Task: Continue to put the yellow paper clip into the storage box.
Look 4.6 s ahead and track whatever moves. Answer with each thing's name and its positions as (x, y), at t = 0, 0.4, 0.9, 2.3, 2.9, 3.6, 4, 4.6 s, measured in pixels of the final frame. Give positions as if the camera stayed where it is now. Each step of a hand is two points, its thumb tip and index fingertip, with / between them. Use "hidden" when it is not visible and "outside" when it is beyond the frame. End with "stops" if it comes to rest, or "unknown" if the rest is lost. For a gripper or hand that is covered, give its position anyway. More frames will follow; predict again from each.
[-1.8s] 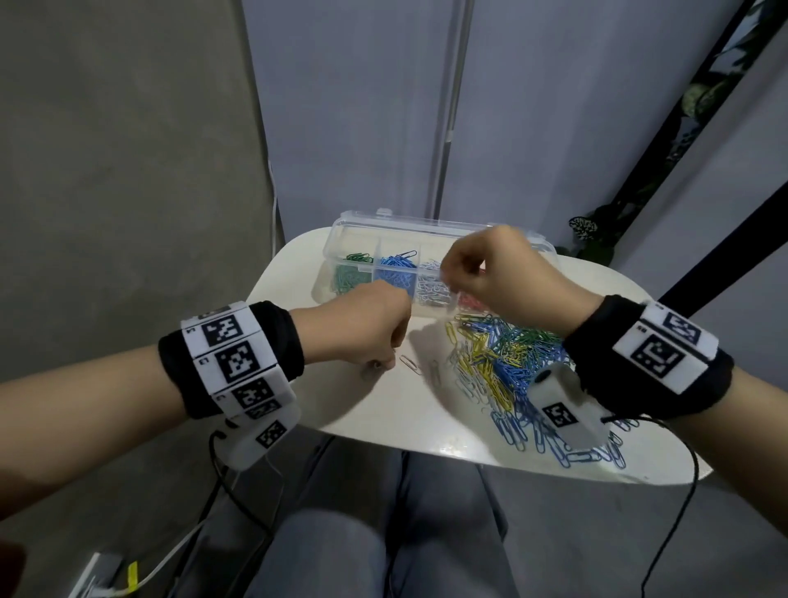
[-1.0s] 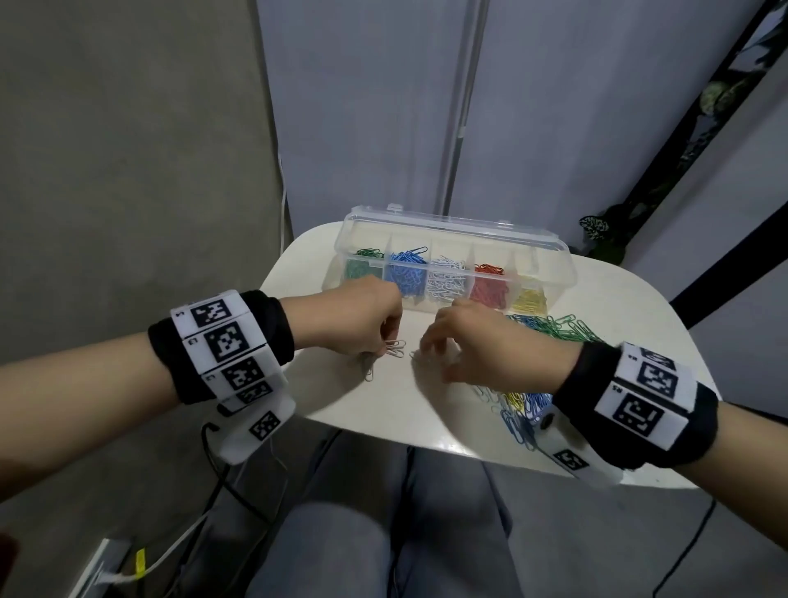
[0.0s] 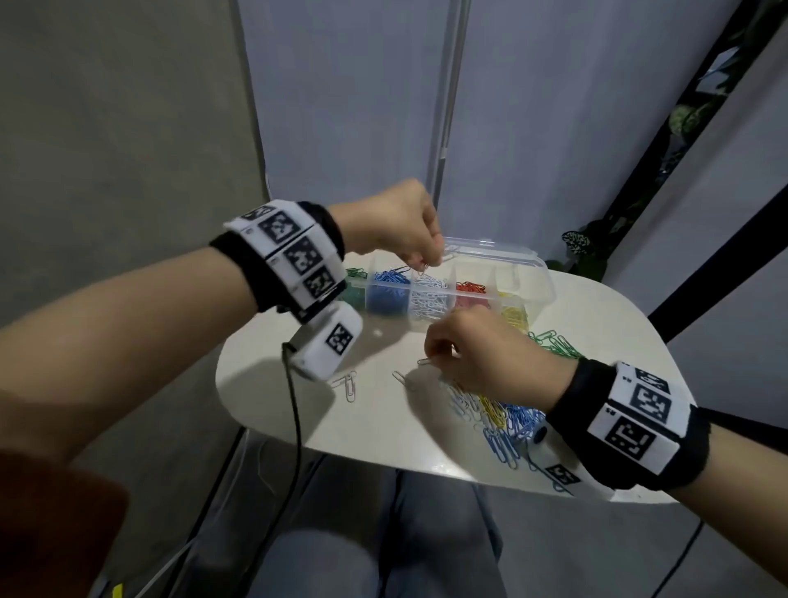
white paper clip: (427, 361) (457, 273) hidden hidden hidden hidden hidden hidden
white paper clip: (401, 379) (401, 379) hidden (462, 287) hidden hidden hidden hidden
red paper clip: hidden hidden hidden hidden hidden hidden (471, 263) (462, 286)
left hand: (432, 263)/(432, 258) (446, 261)/(425, 252) (368, 395)/(327, 359) (384, 317)/(380, 321) (450, 271)/(430, 259) (430, 384)/(426, 348) (435, 410)/(424, 362) (408, 365)/(400, 365)
right hand: (441, 354)/(439, 366) (464, 269)/(461, 270) (397, 356)/(405, 348) (478, 310)/(469, 315) (471, 406)/(482, 399) (463, 384)/(463, 387) (454, 256)/(462, 254) (457, 284)/(457, 283)

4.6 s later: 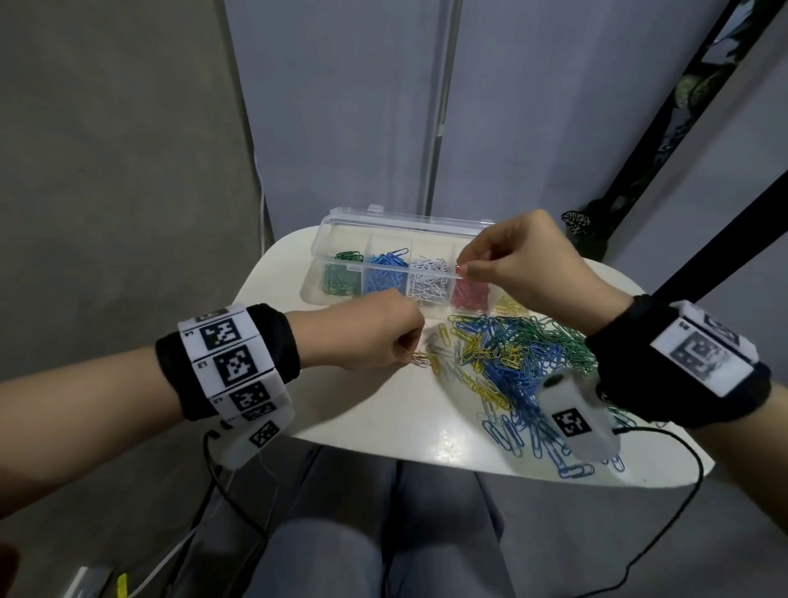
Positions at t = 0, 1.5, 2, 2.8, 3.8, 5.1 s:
yellow paper clip: hidden (400, 328) (393, 344) hidden hidden hidden
white paper clip: hidden (409, 363) (409, 363) (409, 363) (379, 350) (399, 260)
left hand: (408, 352)/(399, 353) (385, 330)/(381, 326) (379, 344)/(379, 339) (458, 273)/(444, 257) (366, 345)/(361, 345) (391, 264)/(390, 262)
right hand: (458, 269)/(458, 267) (449, 334)/(435, 342) (446, 334)/(433, 343) (458, 279)/(459, 269) (412, 364)/(399, 349) (437, 251)/(441, 249)

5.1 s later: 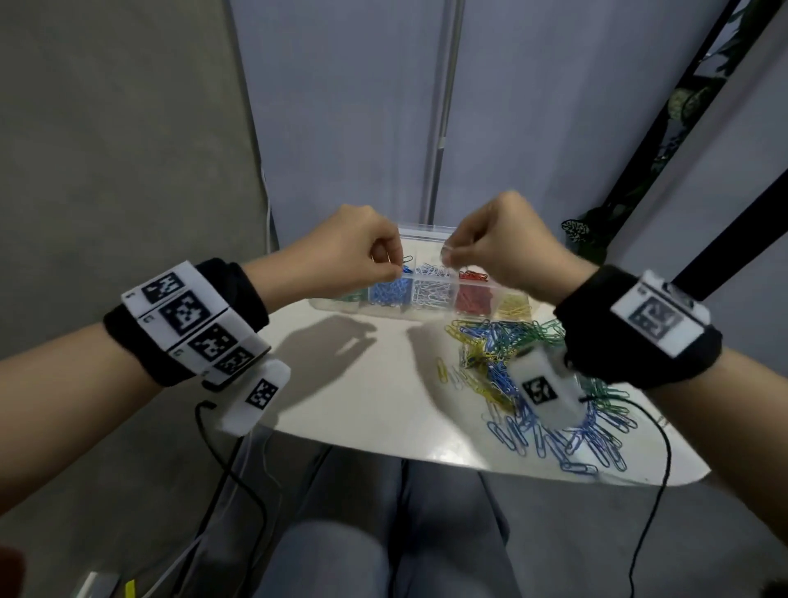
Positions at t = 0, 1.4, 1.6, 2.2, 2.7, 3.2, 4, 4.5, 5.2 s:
left hand: (397, 271)/(397, 269) (447, 366)/(449, 369) (450, 376)/(457, 363) (468, 407)/(454, 371) (442, 373)/(443, 367) (427, 370)/(427, 368) (439, 252)/(440, 249) (452, 278)/(435, 267) (391, 360)/(392, 361)
right hand: (442, 258)/(446, 256) (492, 393)/(492, 388) (495, 389)/(487, 390) (498, 403)/(481, 406) (499, 406)/(483, 407) (499, 418)/(503, 411) (495, 389)/(510, 394) (486, 322)/(491, 326) (489, 271)/(483, 261)

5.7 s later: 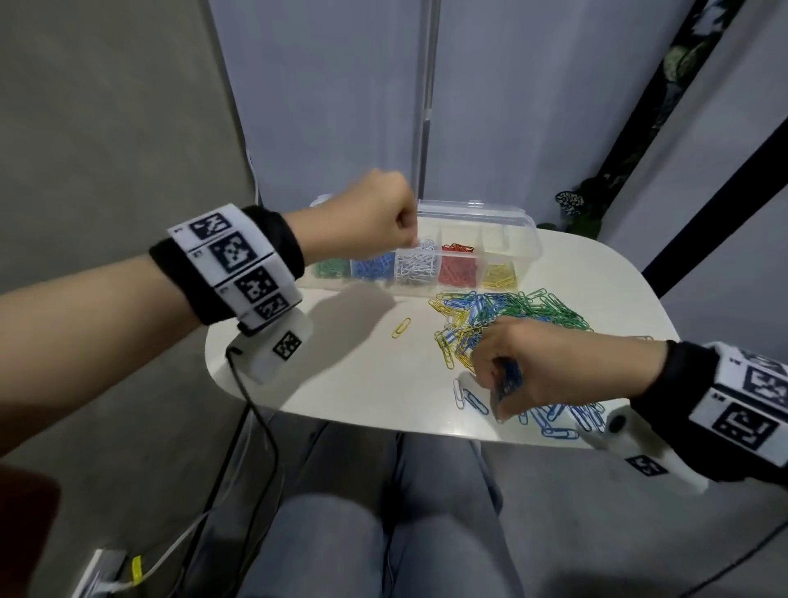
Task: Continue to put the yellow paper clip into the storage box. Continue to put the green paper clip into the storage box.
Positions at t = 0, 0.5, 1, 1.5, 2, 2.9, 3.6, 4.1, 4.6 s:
white paper clip: (458, 393) (458, 393) (458, 393) (458, 393) (454, 405) (429, 328) (411, 324) hidden hidden
bunch of green paper clips: hidden hidden hidden hidden hidden (498, 326) (494, 314) (485, 299) (473, 297)
left hand: (410, 234)/(399, 238) (431, 246)/(428, 247) (445, 385)/(462, 375) (443, 379)/(443, 373) (460, 405)/(462, 398) (426, 328)/(435, 324) (412, 325)/(416, 323) (388, 279)/(389, 278) (425, 220)/(418, 210)
right hand: (494, 421)/(497, 392) (475, 376)/(484, 380) (465, 256)/(459, 251) (453, 207)/(460, 213) (544, 329)/(548, 286) (483, 323)/(499, 316) (499, 315)/(493, 304) (494, 309)/(489, 299) (485, 309)/(480, 295)

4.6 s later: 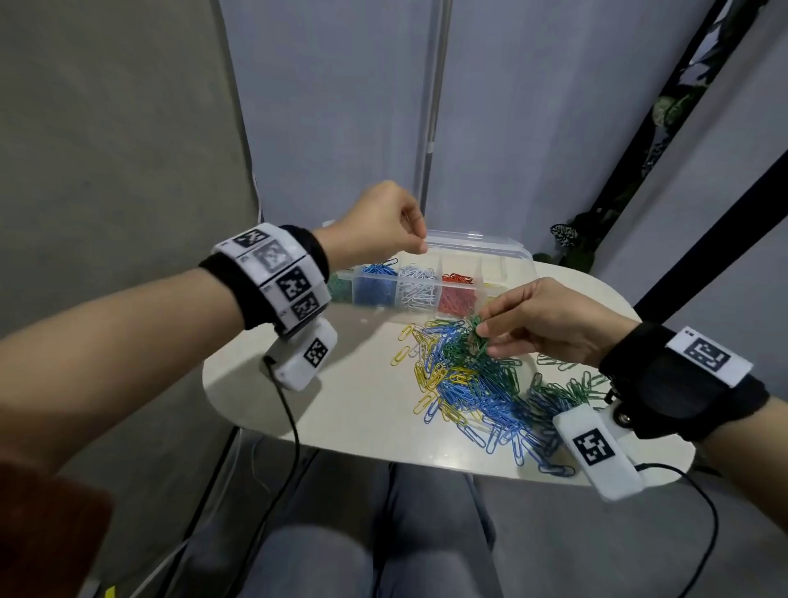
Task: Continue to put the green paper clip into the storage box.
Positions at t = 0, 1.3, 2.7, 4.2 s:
bunch of green paper clips: (473, 329) (334, 257) hidden hidden
small tangle of green paper clips: hidden hidden (466, 354) (450, 333)
left hand: (427, 251)/(421, 242) (276, 238)/(276, 237) (458, 356)/(470, 350) (438, 333)/(445, 326)
right hand: (484, 341)/(480, 327) (342, 251)/(345, 241) (501, 387)/(501, 357) (462, 351)/(459, 341)

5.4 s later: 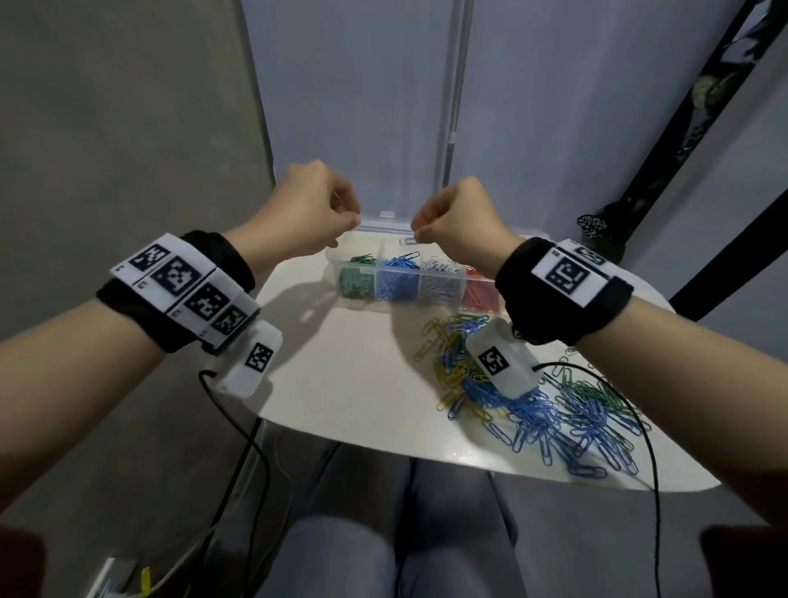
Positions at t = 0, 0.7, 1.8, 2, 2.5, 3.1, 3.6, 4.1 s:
green paper clip: hidden (672, 374) (648, 403) hidden hidden hidden hidden hidden
few linked green paper clips: hidden hidden hidden hidden hidden (561, 358) (560, 344) (558, 328)
cluster of green paper clips: hidden (599, 381) (599, 381) (599, 381) (579, 375) (588, 381) (596, 374) (588, 370)
left hand: (354, 214)/(354, 218) (501, 335)/(502, 316) (563, 347)/(593, 344) (549, 339)/(576, 334) (537, 337)/(556, 327) (571, 384)/(559, 343) (556, 355)/(564, 358) (552, 332)/(556, 322)
right hand: (416, 236)/(413, 234) (625, 366)/(612, 336) (661, 408)/(654, 397) (615, 379)/(601, 368) (577, 382)/(553, 352) (587, 365)/(581, 359) (594, 361)/(597, 357) (576, 376)/(584, 363)

